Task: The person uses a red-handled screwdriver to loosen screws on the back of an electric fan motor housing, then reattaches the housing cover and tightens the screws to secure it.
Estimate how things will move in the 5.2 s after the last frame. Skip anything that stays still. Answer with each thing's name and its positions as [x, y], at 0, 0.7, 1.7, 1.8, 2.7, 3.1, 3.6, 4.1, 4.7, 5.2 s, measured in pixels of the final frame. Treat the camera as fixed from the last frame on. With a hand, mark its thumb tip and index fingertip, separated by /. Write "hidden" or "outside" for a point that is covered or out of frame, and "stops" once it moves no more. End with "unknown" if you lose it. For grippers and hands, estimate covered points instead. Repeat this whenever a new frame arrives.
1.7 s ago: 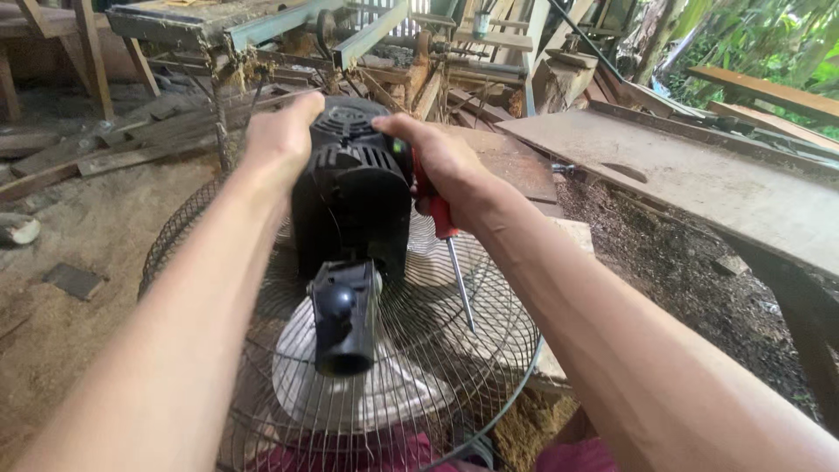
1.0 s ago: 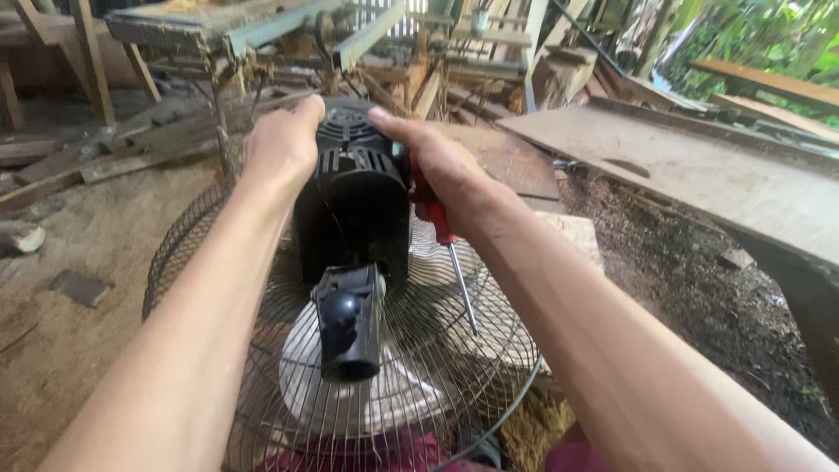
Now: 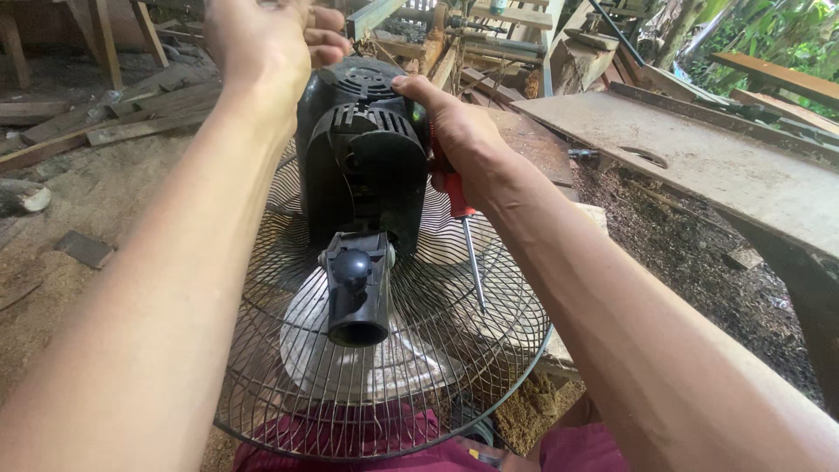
red-handled screwdriver: [463, 214] [462, 213] [466, 212] [466, 211] [467, 208] [464, 208] [468, 199] [410, 156] [409, 152] [414, 157]
black motor housing cover: [363, 152] [364, 152] [370, 153] [370, 152] [371, 146] [366, 146] [372, 145] [363, 128] stops
electric fan with wire cage: [357, 266] [356, 266] [359, 263] [359, 262] [361, 257] [358, 256] [363, 254] stops
left hand: outside [362, 39]/[362, 30] [374, 64]/[379, 57] [374, 60]/[381, 55] [293, 9]/[297, 29] [333, 33]/[342, 34] [367, 113]/[329, 49] [347, 63]/[332, 63] [351, 64]/[355, 51] [346, 66]/[343, 47]
right hand: [403, 78]/[422, 144] [401, 80]/[416, 140] [406, 78]/[412, 134] [408, 75]/[413, 135] [412, 74]/[421, 135] [405, 70]/[417, 129] [419, 57]/[418, 123] [361, 164]/[426, 83] [380, 165]/[427, 122] [383, 163]/[428, 124]

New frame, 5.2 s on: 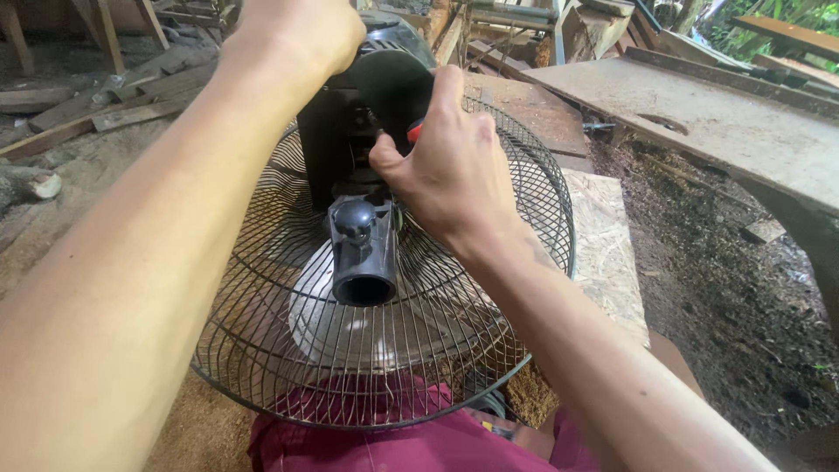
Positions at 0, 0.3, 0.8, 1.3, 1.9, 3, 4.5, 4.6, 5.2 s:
red-handled screwdriver: [414, 132] [548, 237] [514, 300] [497, 275] [437, 121] [543, 371] hidden hidden [389, 128]
black motor housing cover: [364, 105] [361, 110] [341, 109] [359, 90] [382, 66] [366, 113] [381, 88] [383, 83] [348, 78]
electric fan with wire cage: [364, 232] [363, 235] [360, 233] [359, 237] [371, 253] stops
right hand: [381, 140]/[429, 96] [443, 62]/[445, 56] [341, 95]/[377, 16] [364, 110]/[442, 94] [396, 110]/[444, 74] [370, 186]/[437, 156] [385, 121]/[441, 45] [394, 131]/[428, 45] [350, 103]/[358, 72]

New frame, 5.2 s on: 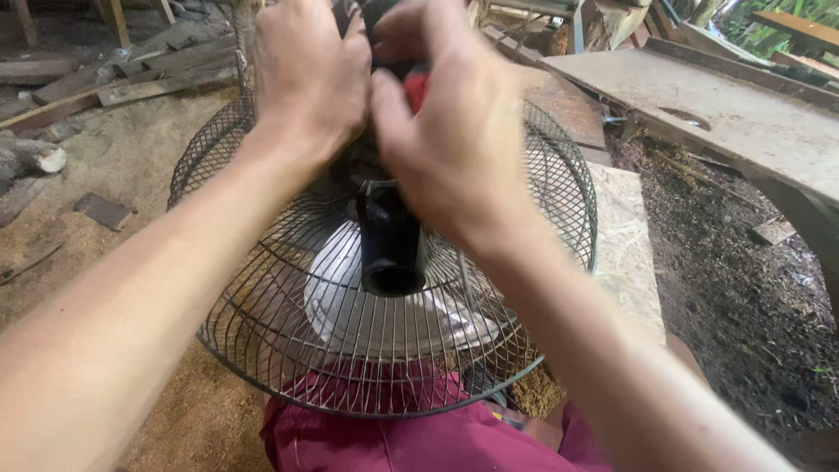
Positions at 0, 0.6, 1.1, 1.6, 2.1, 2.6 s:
red-handled screwdriver: [416, 92] [461, 254] [466, 89] outside outside outside
black motor housing cover: [372, 39] [402, 41] [390, 88] [380, 93] [383, 99] [383, 101]
electric fan with wire cage: [388, 223] [388, 223] [372, 205] [362, 206] [359, 211] [355, 210]
left hand: [348, 14]/[340, 25] [355, 5]/[339, 49] [346, 37]/[330, 48] [322, 52]/[311, 46] [330, 46]/[319, 58] [335, 58]/[331, 62]
right hand: [377, 62]/[387, 29] [387, 110]/[363, 75] [447, 65]/[472, 7] outside outside outside

